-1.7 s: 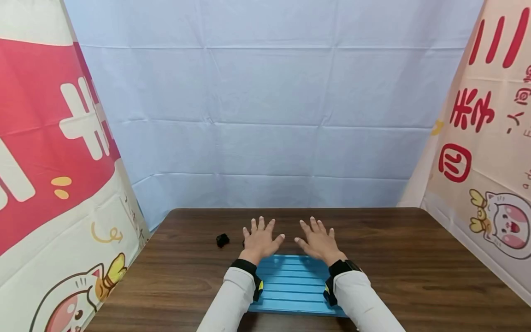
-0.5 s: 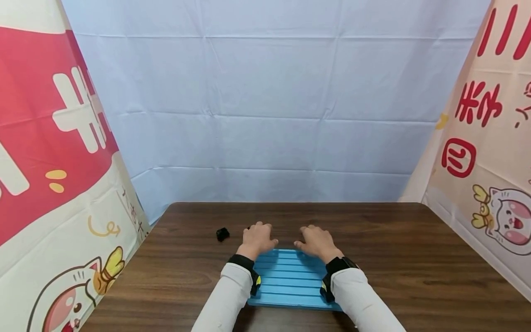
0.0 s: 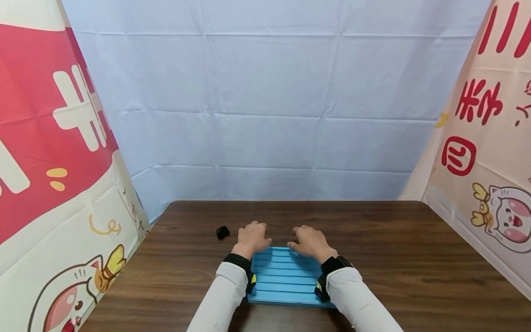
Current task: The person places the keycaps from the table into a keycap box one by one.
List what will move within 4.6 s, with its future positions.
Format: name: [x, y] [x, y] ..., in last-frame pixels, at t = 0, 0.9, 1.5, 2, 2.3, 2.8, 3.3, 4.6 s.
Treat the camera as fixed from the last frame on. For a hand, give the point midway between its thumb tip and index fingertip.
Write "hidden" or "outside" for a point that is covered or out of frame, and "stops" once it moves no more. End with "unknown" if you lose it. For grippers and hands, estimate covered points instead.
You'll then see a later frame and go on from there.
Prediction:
left hand: [275, 234] [254, 235] [254, 238] [248, 239] [248, 239] [248, 242] [257, 239] [270, 249]
right hand: [296, 240] [282, 247] [280, 249] [280, 251] [280, 251] [280, 252] [281, 249] [285, 246]

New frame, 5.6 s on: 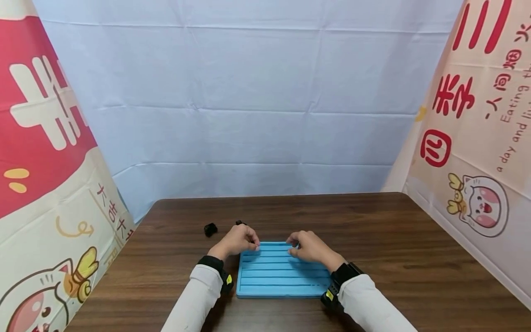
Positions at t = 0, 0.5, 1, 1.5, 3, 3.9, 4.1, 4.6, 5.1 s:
right hand: [294, 247] [302, 254] [310, 259] [324, 266] [335, 269] [337, 273] [338, 274] stops

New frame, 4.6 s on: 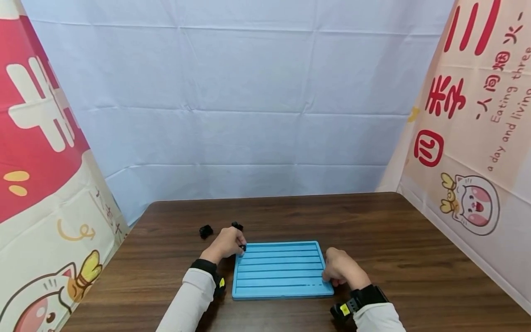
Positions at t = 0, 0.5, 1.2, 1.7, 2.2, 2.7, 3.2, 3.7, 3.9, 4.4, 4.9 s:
left hand: [250, 249] [251, 250] [243, 238] [222, 235] [215, 234] [216, 238] [215, 244] [215, 244] [215, 245] [219, 238] [222, 236]

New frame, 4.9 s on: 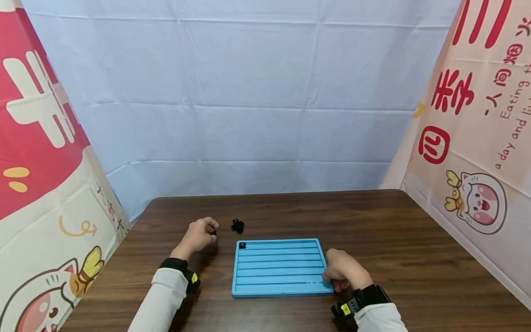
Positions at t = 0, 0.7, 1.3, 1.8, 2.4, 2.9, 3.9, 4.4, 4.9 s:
black keycap: [214, 232] [220, 236] hidden hidden [222, 242] [223, 242] [236, 239] [242, 240] [250, 243]
left hand: [223, 232] [228, 235] [231, 235] [232, 240] [231, 242] [231, 241] [243, 238] [250, 240] [257, 243]

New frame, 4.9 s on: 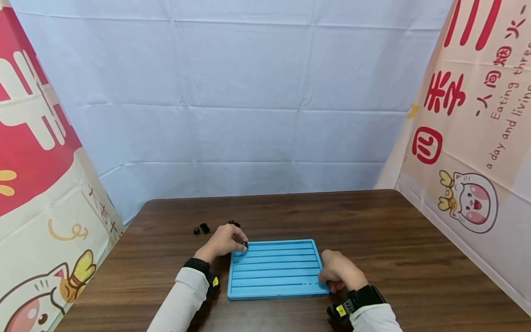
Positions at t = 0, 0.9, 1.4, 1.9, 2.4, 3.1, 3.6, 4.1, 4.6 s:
left hand: [253, 245] [252, 247] [252, 248] [251, 247] [249, 240] [244, 231] [241, 226] [245, 232] [244, 235]

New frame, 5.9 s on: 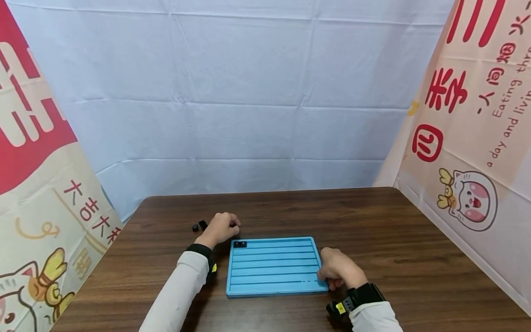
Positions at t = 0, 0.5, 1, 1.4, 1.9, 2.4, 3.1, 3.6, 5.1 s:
black keycap: [237, 228] [239, 228] [239, 228] [243, 228] [242, 230] [244, 231] [247, 237] [250, 244] [250, 244]
left hand: [245, 227] [249, 230] [247, 229] [251, 228] [251, 230] [250, 232] [254, 237] [257, 245] [257, 236]

